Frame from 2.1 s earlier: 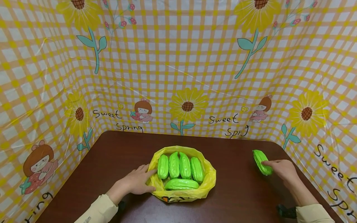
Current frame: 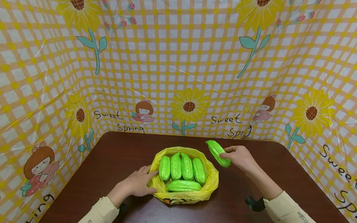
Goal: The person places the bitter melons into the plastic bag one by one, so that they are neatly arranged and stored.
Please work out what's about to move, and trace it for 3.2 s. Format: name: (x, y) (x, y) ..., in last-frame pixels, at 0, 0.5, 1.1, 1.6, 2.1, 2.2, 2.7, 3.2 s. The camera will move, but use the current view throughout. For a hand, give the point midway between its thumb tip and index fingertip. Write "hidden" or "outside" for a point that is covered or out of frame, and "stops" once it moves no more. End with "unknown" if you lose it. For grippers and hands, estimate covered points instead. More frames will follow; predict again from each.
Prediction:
green bitter melon: (218, 154) (208, 154) (198, 156) (192, 158) (186, 161) (186, 160) (184, 162) (181, 163)
right hand: (230, 152) (219, 153) (210, 155) (204, 157) (197, 161) stops

